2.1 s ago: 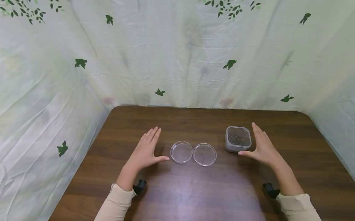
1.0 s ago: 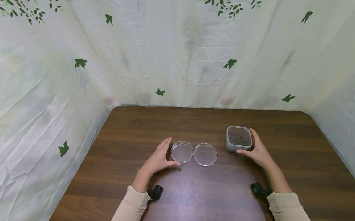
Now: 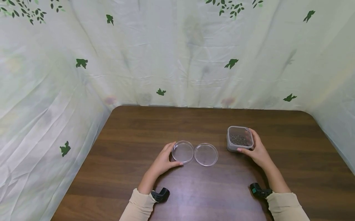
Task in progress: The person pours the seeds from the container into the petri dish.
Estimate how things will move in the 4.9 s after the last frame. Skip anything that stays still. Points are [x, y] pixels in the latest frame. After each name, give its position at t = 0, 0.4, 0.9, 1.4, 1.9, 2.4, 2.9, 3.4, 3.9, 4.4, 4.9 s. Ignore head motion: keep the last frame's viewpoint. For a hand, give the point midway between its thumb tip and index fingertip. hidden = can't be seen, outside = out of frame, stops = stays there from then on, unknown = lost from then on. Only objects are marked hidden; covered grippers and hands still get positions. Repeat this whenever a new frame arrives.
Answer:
square clear plastic seed container: [240, 139] [240, 138] [238, 135] [231, 133] [220, 134] [209, 136] [200, 138] [196, 138] [194, 139] stops
right hand: [238, 138] [237, 137] [236, 135] [230, 134] [219, 135] [208, 136] [198, 138] [194, 139] [192, 139] [190, 139] unknown

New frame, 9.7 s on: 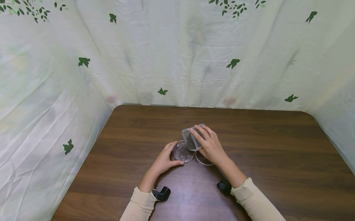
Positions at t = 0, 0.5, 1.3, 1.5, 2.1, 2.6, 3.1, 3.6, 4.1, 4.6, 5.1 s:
square clear plastic seed container: [193, 138] [194, 138] [194, 135] [195, 135] [198, 133] [202, 131] [209, 129] [218, 129] [229, 130] [233, 131] [235, 132]

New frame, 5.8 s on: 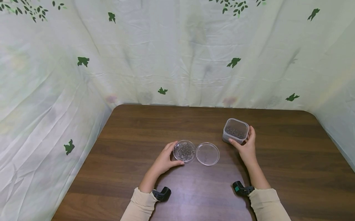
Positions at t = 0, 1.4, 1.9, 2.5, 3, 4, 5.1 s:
right hand: [235, 133] [231, 141] [223, 146] [214, 152] [210, 155] [208, 154] [206, 152]

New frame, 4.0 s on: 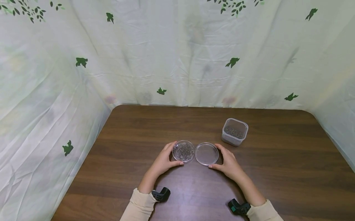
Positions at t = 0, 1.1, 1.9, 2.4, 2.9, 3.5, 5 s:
clear petri dish lid: [207, 154] [206, 153] [201, 152] [198, 151] [195, 149] [192, 148] [184, 150]
right hand: [207, 154] [205, 152] [198, 149] [194, 148] [190, 147] [187, 146] [183, 148]

